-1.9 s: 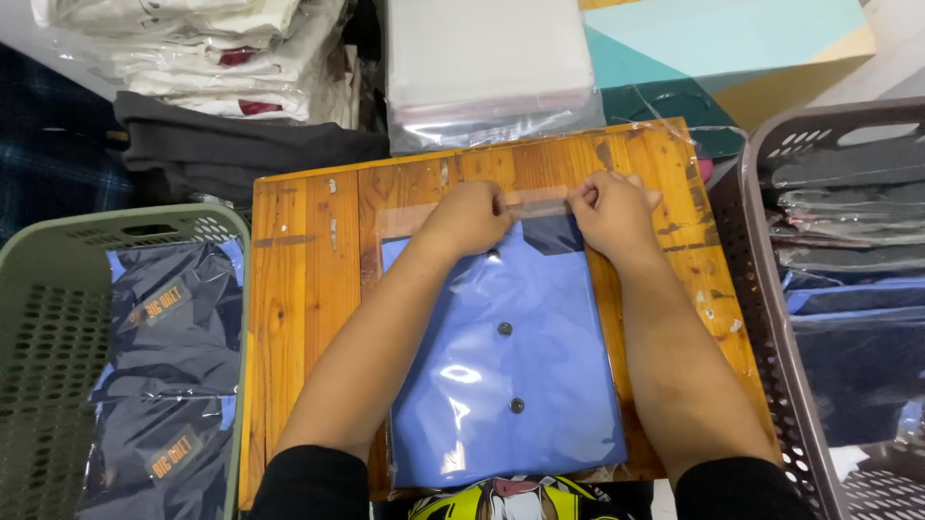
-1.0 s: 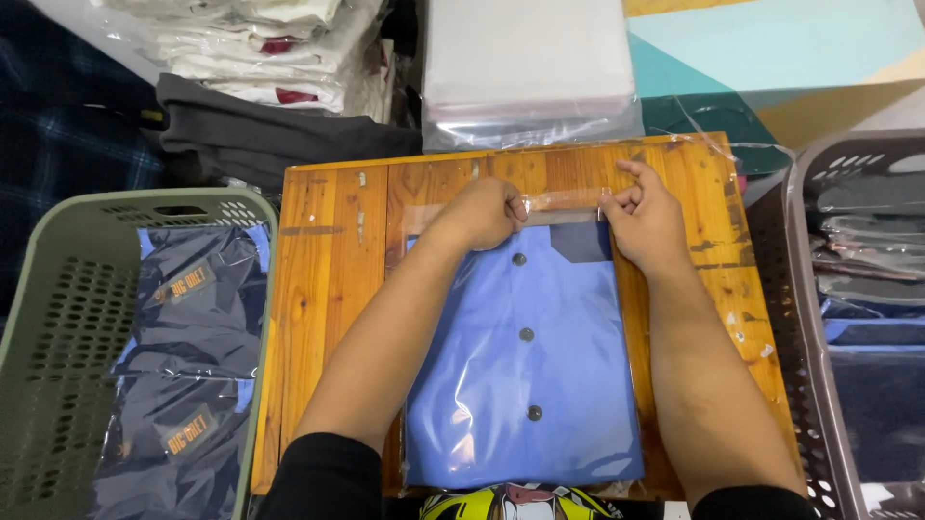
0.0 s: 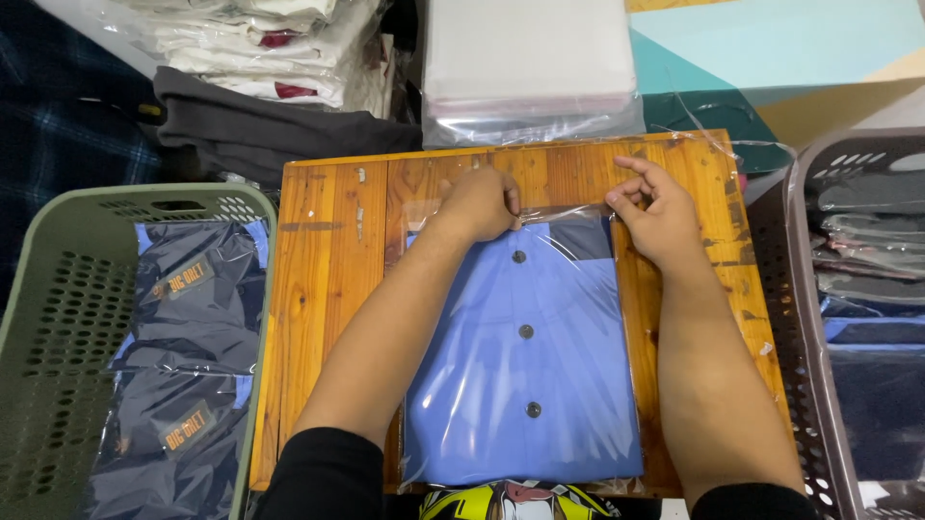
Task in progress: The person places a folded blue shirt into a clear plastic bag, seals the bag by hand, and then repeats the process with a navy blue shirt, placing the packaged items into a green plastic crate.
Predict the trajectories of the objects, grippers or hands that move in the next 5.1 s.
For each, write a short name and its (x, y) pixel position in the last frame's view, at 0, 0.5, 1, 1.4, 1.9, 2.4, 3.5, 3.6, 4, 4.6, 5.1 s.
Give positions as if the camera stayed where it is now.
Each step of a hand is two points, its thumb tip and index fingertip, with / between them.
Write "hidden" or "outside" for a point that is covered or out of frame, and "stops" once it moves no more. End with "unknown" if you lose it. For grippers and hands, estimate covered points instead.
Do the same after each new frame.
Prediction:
left hand: (514, 224)/(517, 216) (519, 224)/(528, 226) (515, 217)/(525, 221) (514, 215)/(525, 222) (516, 219)/(520, 221) (516, 215)/(516, 218) (501, 224)/(502, 225) (502, 224)/(502, 225) (500, 227)/(503, 225) (495, 227)/(494, 232) (439, 235)/(441, 222)
right hand: (613, 196)/(617, 159) (578, 226)/(590, 162) (587, 223)/(582, 183) (592, 222)/(586, 182) (594, 216)/(589, 211) (539, 230)/(539, 221) (529, 228)/(530, 221) (530, 229)/(530, 223) (531, 229)/(531, 222) (536, 236)/(536, 235) (535, 251)/(534, 243)

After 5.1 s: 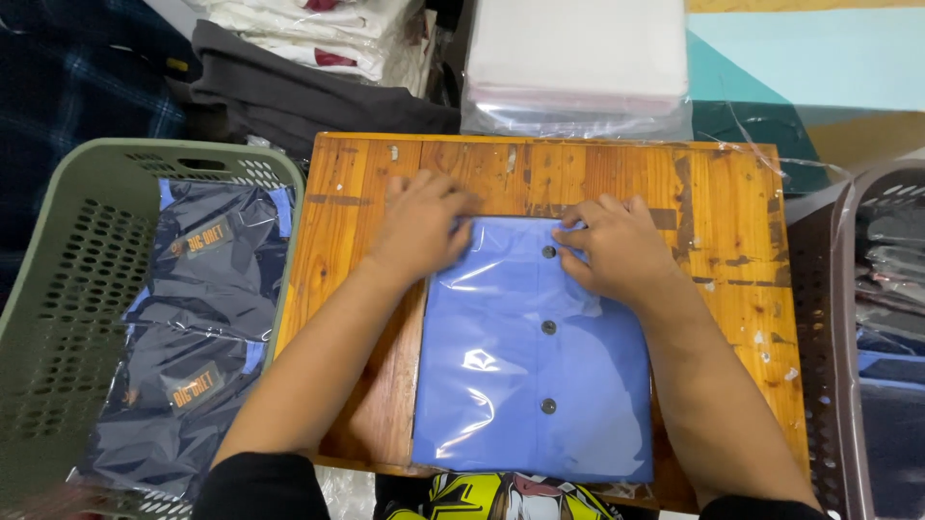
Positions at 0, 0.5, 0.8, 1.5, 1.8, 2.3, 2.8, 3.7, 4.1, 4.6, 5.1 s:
left hand: (469, 225)/(472, 212) (440, 218)/(427, 167) (438, 215)/(435, 200) (427, 212)/(432, 184) (425, 211)/(432, 188) (430, 217)/(432, 209) (425, 219)/(429, 215) (418, 231)/(420, 224) (422, 231)/(419, 222) (450, 235)/(443, 188) (579, 235)/(589, 208)
right hand: (564, 252)/(563, 243) (496, 243)/(502, 209) (457, 223)/(467, 212) (459, 218)/(463, 205) (455, 217)/(453, 211) (446, 210)/(449, 205) (461, 228)/(462, 222) (461, 256)/(442, 247) (465, 258)/(431, 243) (606, 235)/(597, 207) (617, 235)/(621, 210)

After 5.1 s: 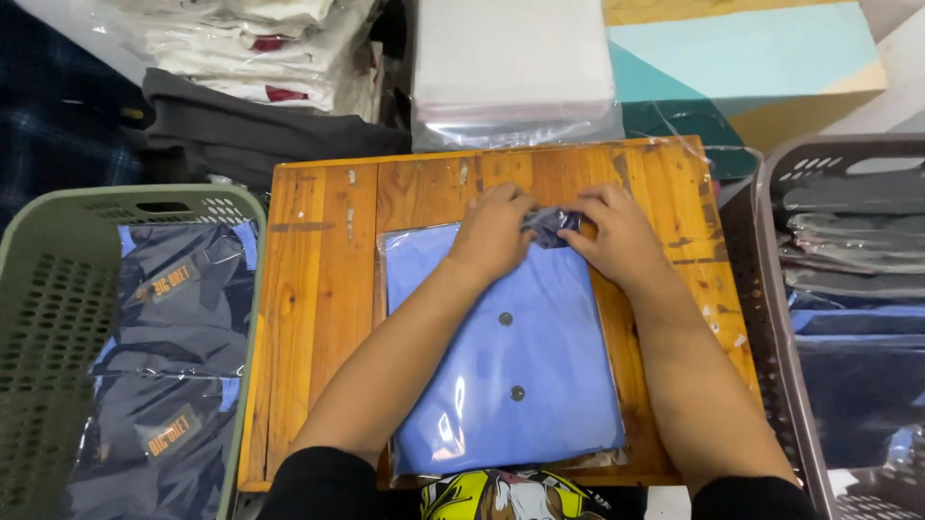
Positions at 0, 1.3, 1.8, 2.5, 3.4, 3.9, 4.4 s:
left hand: (529, 235)/(535, 209) (554, 214)/(549, 212) (552, 212)/(552, 217) (523, 236)/(524, 237) (486, 261)/(504, 243) (507, 261)/(513, 238) (442, 271)/(453, 255)
right hand: (565, 232)/(564, 208) (576, 214)/(574, 196) (575, 216)/(570, 211) (579, 223)/(574, 220) (579, 228)/(583, 236) (566, 229)/(582, 226) (586, 227)/(581, 202)

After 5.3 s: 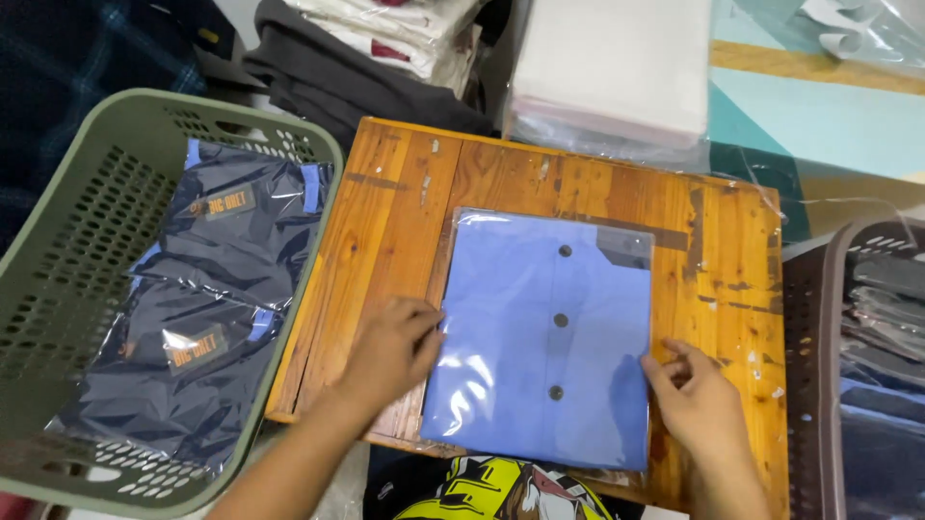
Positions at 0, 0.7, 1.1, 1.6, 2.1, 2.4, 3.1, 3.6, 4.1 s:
blue and navy shirt in clear bag: (543, 339) (552, 356) (551, 309) (496, 321) (442, 328) (351, 291) (74, 345) (107, 383) (109, 392)
left hand: (440, 336)/(445, 315) (538, 507)/(543, 362) (478, 358)/(494, 334) (428, 267)/(444, 268) (385, 389)/(375, 368) (354, 389)/(339, 350) (39, 414)/(7, 378) (149, 433)/(100, 406) (201, 458)/(190, 421)
right hand: (648, 359)/(666, 345) (656, 295)/(691, 250) (679, 282)/(679, 222) (582, 285)/(579, 253) (559, 233)/(560, 230) (498, 190)/(505, 206) (280, 227)/(276, 201) (218, 306)/(220, 270) (235, 331)/(219, 294)

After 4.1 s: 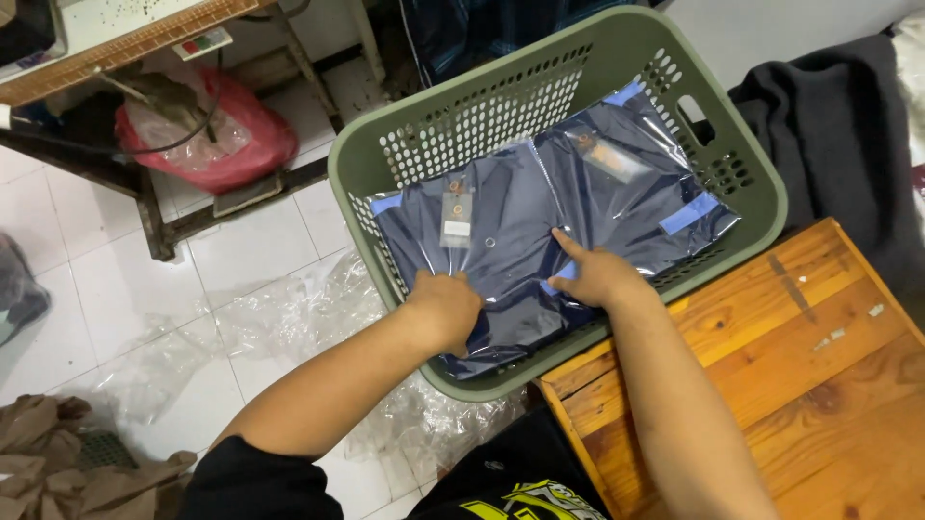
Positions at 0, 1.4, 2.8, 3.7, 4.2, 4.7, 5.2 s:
blue and navy shirt in clear bag: (477, 260) hidden (693, 358) stops
left hand: (461, 353)/(467, 311) outside outside (922, 494)/(910, 462) (881, 461)/(875, 433) outside/(922, 448) outside
right hand: (551, 280)/(556, 235) outside outside outside outside outside outside

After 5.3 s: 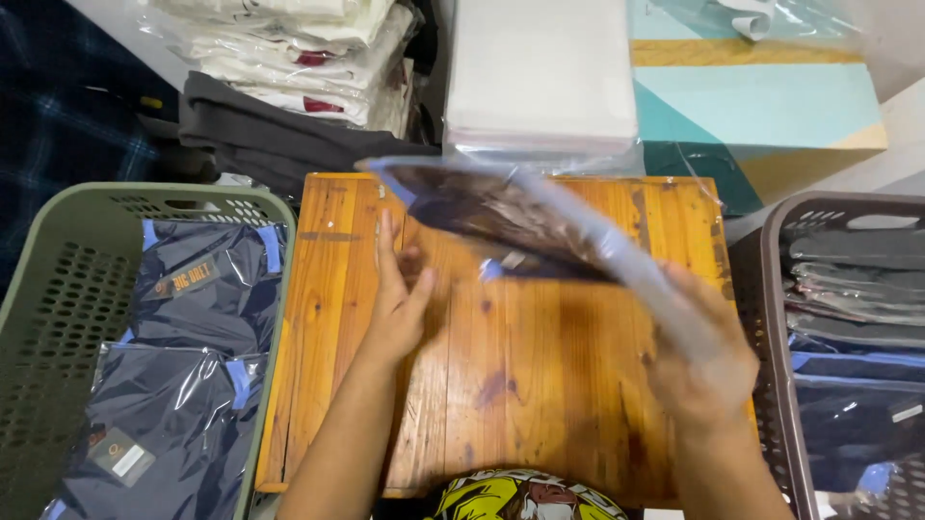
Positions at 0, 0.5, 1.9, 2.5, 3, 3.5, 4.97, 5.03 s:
blue and navy shirt in clear bag: (556, 238) (512, 301) (522, 307) stops
left hand: (425, 267)/(389, 217) (458, 294)/(404, 242) (497, 454)/(510, 409) (478, 417)/(492, 403) (399, 384)/(407, 381) (315, 390)/(323, 390) (372, 298)/(365, 296) (369, 299)/(363, 298)
right hand: (662, 343)/(657, 309) (521, 410)/(503, 366) (531, 361)/(536, 311) (517, 377)/(513, 326) (495, 395)/(512, 328) (501, 395)/(524, 328) (545, 335)/(561, 304) (560, 332)/(585, 297)

